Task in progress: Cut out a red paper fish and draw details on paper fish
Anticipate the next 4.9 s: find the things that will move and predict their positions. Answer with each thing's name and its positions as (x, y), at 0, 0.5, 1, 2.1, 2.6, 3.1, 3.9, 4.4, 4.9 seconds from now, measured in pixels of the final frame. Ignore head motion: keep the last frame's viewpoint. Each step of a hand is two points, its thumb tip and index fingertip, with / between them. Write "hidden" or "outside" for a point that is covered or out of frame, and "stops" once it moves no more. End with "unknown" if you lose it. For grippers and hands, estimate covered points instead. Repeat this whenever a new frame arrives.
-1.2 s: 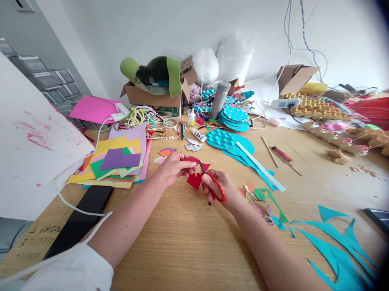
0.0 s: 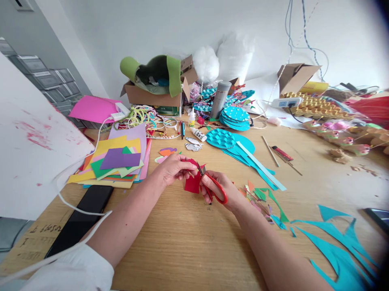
red paper fish: (191, 163) (192, 163) (193, 163) (192, 164) (192, 163) (191, 164) (192, 166) (196, 172) (197, 171)

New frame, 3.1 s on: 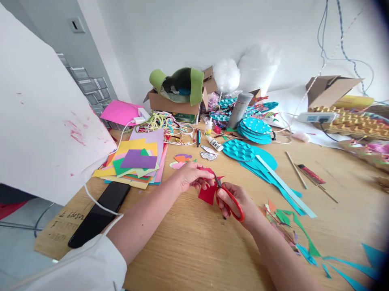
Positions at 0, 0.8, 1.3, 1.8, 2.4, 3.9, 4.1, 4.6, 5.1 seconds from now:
red-handled scissors: (229, 198) (233, 192) (239, 193) (240, 191) (239, 192) (252, 183) (232, 189) (202, 197) (288, 204)
red paper fish: (208, 173) (208, 176) (211, 182) (212, 182) (212, 182) (212, 172) (202, 157) (194, 145) (192, 144)
red paper offcut: (207, 195) (208, 192) (209, 193) (210, 192) (210, 193) (210, 191) (210, 191) (215, 180) (293, 210)
left hand: (216, 177)/(212, 178) (219, 179)/(212, 174) (218, 179)/(213, 177) (220, 179)/(215, 179) (221, 178)/(217, 181) (215, 165)/(211, 167) (203, 150)/(200, 152) (193, 140)/(187, 141) (190, 139)/(186, 140)
right hand: (215, 189)/(220, 198) (216, 189)/(222, 197) (218, 189)/(225, 197) (219, 189)/(224, 198) (219, 188)/(223, 199) (235, 173)/(239, 185) (216, 183)/(226, 183) (201, 192)/(200, 191) (288, 205)/(286, 200)

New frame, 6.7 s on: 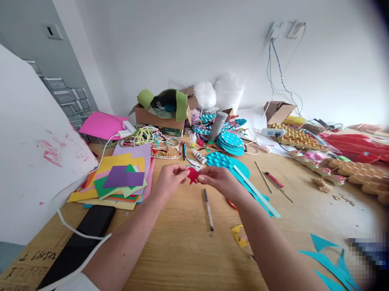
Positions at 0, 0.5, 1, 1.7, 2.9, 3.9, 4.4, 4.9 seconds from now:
red paper fish: (193, 175) (172, 180) (176, 196) stops
gray pen: (208, 210) (208, 210) (208, 212) (229, 199) (218, 204) (216, 205) stops
left hand: (192, 171)/(190, 172) (155, 151)/(149, 146) (159, 152)/(153, 147) (176, 201)/(171, 187) (197, 177)/(195, 160) (194, 166)/(198, 160) (193, 163)/(195, 165) (193, 163)/(195, 165)
right hand: (197, 177)/(196, 177) (175, 176)/(174, 178) (208, 200)/(208, 197) (217, 191)/(220, 190) (213, 197)/(209, 197) (212, 196)/(209, 199) stops

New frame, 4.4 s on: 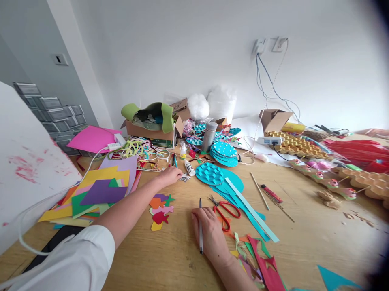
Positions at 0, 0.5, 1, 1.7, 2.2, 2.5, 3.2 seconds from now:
gray pen: (201, 226) (200, 226) (200, 226) (200, 226) (190, 226) stops
white paper fish templates: (184, 178) (183, 178) (183, 177) (184, 177) (184, 175) (183, 173) (183, 170)
left hand: (180, 175)/(183, 178) (181, 175)/(184, 178) (180, 172)/(183, 174) (182, 179)/(186, 174) (196, 172)/(197, 163) (200, 156)/(200, 149) (198, 149)/(197, 140)
right hand: (195, 215)/(191, 218) (194, 216)/(191, 220) (194, 215)/(190, 219) (194, 215)/(190, 218) (199, 220)/(187, 211) (200, 223)/(186, 210) (203, 128)/(215, 122)

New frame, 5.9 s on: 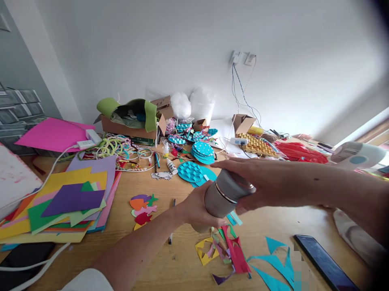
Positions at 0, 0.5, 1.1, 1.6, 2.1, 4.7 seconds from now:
gray thermos bottle: (218, 204) (218, 213) (207, 196) (210, 190) (227, 177) hidden
gray thermos lid: (235, 184) (259, 190) (230, 187) (237, 189) hidden (220, 166)
right hand: (242, 208)/(210, 170) (264, 204)/(237, 186) (224, 185)/(230, 181) (229, 191)/(231, 180) (221, 183)/(223, 173) unknown

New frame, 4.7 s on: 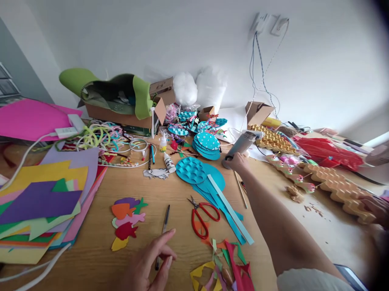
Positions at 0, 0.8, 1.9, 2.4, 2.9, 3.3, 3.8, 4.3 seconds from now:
red paper fish: (126, 231) (126, 231) (126, 231) (126, 231) (138, 241) (148, 246) (152, 253) (154, 254)
gray pen: (163, 233) (163, 233) (121, 215) (155, 241) (148, 260) (157, 255) (165, 250) (175, 254)
left hand: (168, 257)/(172, 232) (108, 243)/(116, 233) (107, 249)/(123, 242) (109, 256)/(124, 252) (110, 263)/(127, 263) (107, 264)/(127, 259) (118, 259)/(133, 242) outside/(152, 265)

